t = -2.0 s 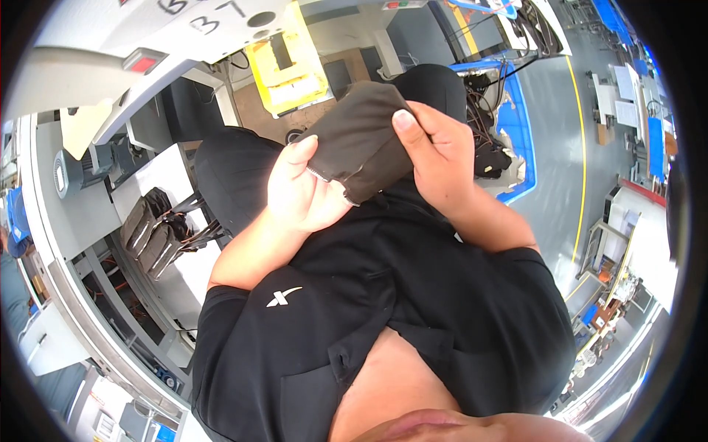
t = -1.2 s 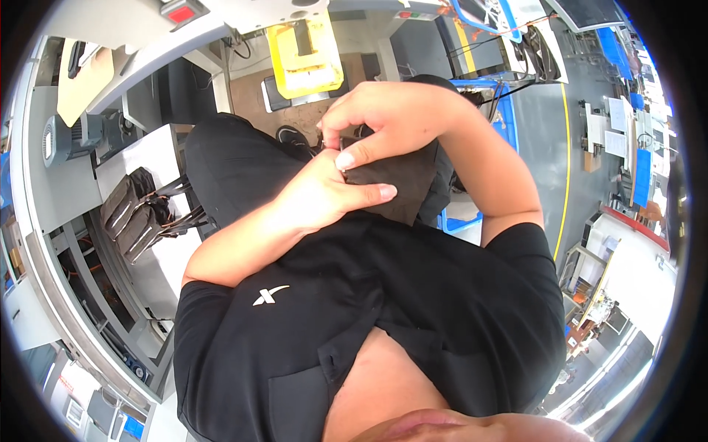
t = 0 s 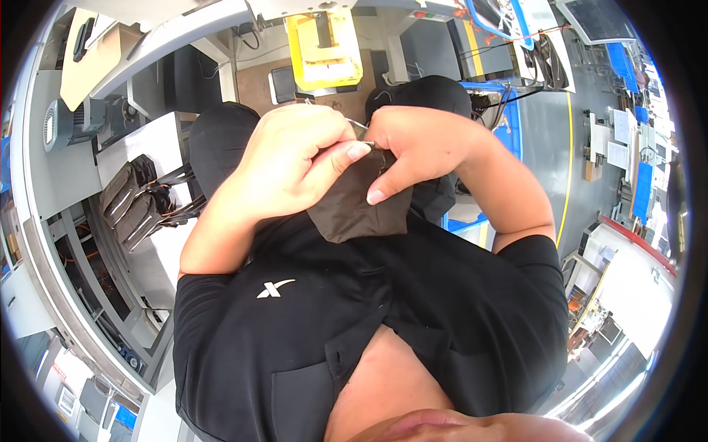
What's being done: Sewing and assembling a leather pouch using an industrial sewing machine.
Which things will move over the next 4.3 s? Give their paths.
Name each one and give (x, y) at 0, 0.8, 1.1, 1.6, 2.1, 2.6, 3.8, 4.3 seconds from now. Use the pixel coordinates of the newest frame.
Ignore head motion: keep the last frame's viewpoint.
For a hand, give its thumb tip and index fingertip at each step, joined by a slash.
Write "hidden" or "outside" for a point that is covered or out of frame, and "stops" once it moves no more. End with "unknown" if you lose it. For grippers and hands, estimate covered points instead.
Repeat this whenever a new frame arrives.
dark brown zippered pouch: (360, 197) (350, 176) (344, 130) (321, 97) (317, 84) (318, 89) (316, 111) hidden
left hand: (360, 152)/(340, 149) (335, 154)/(323, 142) (302, 89)/(297, 95) (272, 52)/(275, 49) (265, 42)/(268, 33) (267, 49)/(272, 41) (228, 62)/(231, 73) (221, 79)/(227, 87)
right hand: (378, 201)/(403, 166) (368, 152)/(371, 134) (371, 81)/(380, 86) (351, 42)/(353, 47) (347, 30)/(352, 39) (349, 27)/(350, 40) (326, 40)/(347, 55) (333, 40)/(356, 58)

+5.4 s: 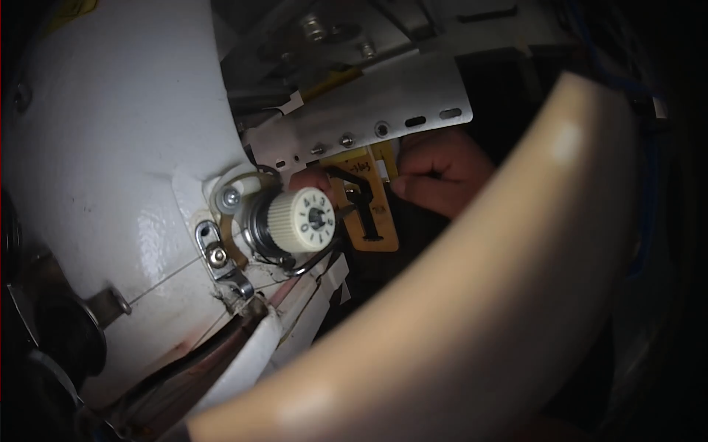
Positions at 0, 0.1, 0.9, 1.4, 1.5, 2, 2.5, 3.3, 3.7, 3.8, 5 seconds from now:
dark brown zippered pouch: (404, 238) (404, 237) hidden hidden hidden (402, 232) (400, 228) (396, 221) (395, 220) (395, 223) (418, 278)
left hand: (313, 184)/(323, 183) (312, 182)/(323, 182) (308, 194)/(320, 193) (368, 257)/(373, 241) (370, 262)/(376, 247) (363, 269)/(369, 251) (361, 256)/(368, 245) (395, 247)/(370, 243) (392, 244)/(381, 246) (395, 248)/(380, 251) (327, 359)/(383, 309)
right hand: (397, 191)/(418, 196) (396, 192)/(416, 198) (397, 200)/(419, 200) (411, 255)/(444, 245) (409, 258)/(444, 250) (414, 266)/(444, 262) (415, 250)/(447, 246) (431, 257)/(441, 251) (439, 244)/(431, 247) (441, 246)/(435, 249) (507, 297)/(502, 241)

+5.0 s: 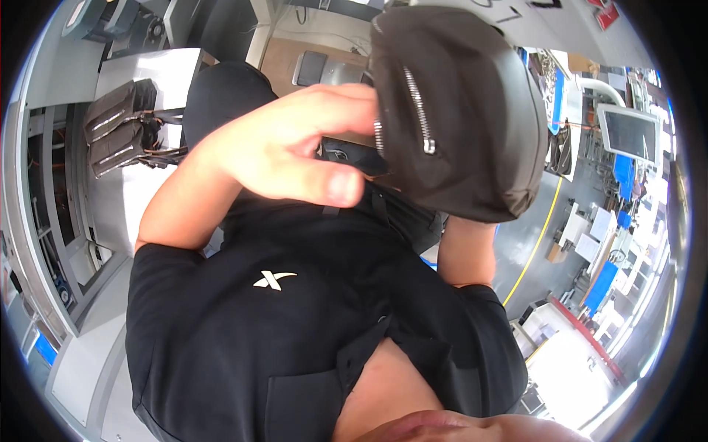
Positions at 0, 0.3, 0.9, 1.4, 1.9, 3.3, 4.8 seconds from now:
dark brown zippered pouch: (456, 110) (454, 113) (512, 103) (497, 94) (531, 82) (361, 22) (373, 35)
left hand: (332, 210)/(401, 145) (374, 117)/(390, 144) (377, 92)/(371, 76) (358, 60)/(353, 51) (368, 49)/(376, 48) (349, 16)/(355, 13) (368, 22)/(359, 7)
right hand: (483, 171)/(472, 132) (386, 285)/(372, 236) (439, 114)/(456, 99) (436, 103)/(446, 90) (445, 75)/(459, 69) (439, 83)/(445, 55) (424, 101)/(437, 64)

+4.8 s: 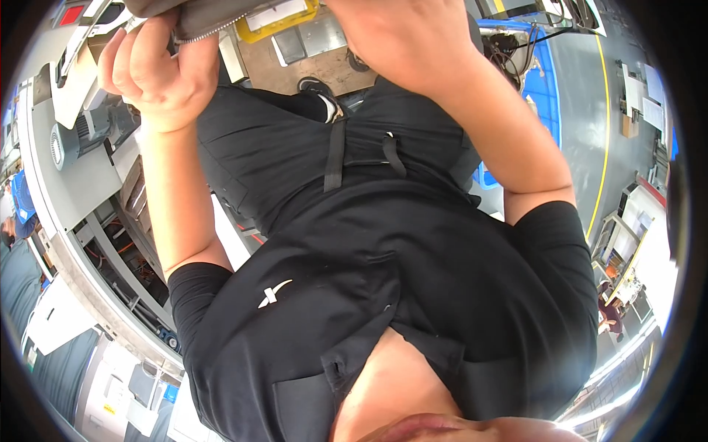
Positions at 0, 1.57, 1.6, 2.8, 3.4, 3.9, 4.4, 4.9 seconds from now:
dark brown zippered pouch: (210, 13) (274, 26) (274, 26) (285, 29) (287, 35) (282, 39) (287, 38) (281, 48)
left hand: (215, 2)/(190, 4) (280, 79)/(267, 69) (279, 77)/(266, 69) (214, 40)/(211, 24) (195, 23)/outside (203, 30)/(190, 6) (192, 26)/(194, 16) (219, 26)/(205, 1)
right hand: (331, 15)/outside (332, 48)/(354, 39) (333, 33)/(359, 30) outside outside outside outside outside

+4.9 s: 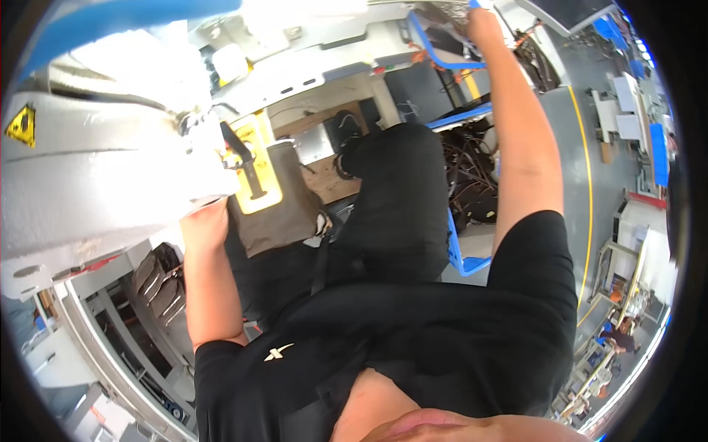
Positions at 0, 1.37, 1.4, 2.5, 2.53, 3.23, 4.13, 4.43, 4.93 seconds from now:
dark brown zippered pouch: (277, 210) (290, 191) (291, 196) (291, 199) (287, 198) (292, 190) (276, 202) (274, 199) (270, 212)
small metal ring: hidden (359, 140) (359, 140) hidden hidden hidden (266, 134) hidden hidden
left hand: (227, 173)/(214, 149) (214, 198)/(213, 185) (213, 199)/(211, 187) (245, 160)/(242, 143) (248, 157)/(245, 139) (245, 128)/(243, 99) (247, 146)/(256, 120) (253, 141)/(246, 101) (254, 158)/(256, 142)
right hand: (472, 23)/(474, 23) (352, 136)/(354, 134) (352, 136)/(353, 134) (247, 113)/(243, 103) (241, 111)/(238, 101) (266, 104)/(249, 95) (282, 183)/(272, 172) (282, 191)/(276, 180) (283, 208)/(265, 180)

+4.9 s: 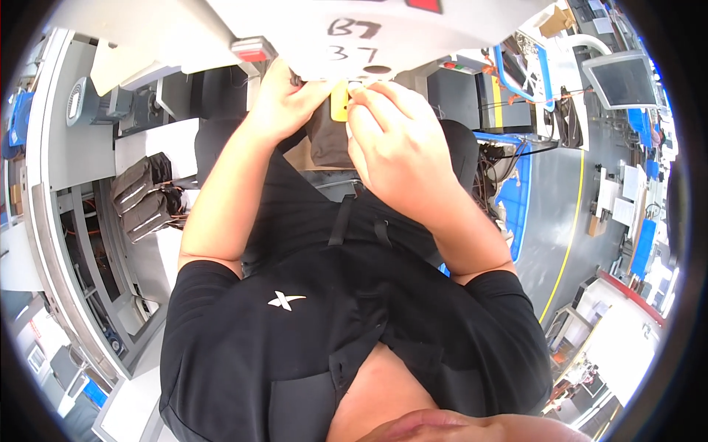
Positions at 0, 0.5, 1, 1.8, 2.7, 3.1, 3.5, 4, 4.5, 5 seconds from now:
dark brown zippered pouch: (330, 138) (327, 137) (323, 129) (320, 111) (350, 100) (349, 101) (352, 102) (351, 90) (352, 87) (344, 129)
short black strap: hidden hidden (334, 93) hidden (322, 84) (318, 87) (318, 88) (327, 60) stops
left hand: (333, 80)/(341, 68) (324, 82)/(334, 70) (307, 70)/(319, 67) (302, 54)/(305, 55) (297, 72)/(307, 59) (291, 72)/(301, 57) (286, 69)/(300, 58) (309, 51)/(328, 42) (309, 46)/(326, 41) (299, 160)/(297, 94)
right hand: (357, 135)/(353, 100) (358, 138)/(356, 95) (347, 153)/(356, 130) (342, 138)/(353, 107) (331, 155)/(336, 137) (328, 156)/(334, 135) (325, 159)/(331, 137) (346, 151)/(352, 118) (343, 148)/(348, 116) (371, 140)/(389, 145)

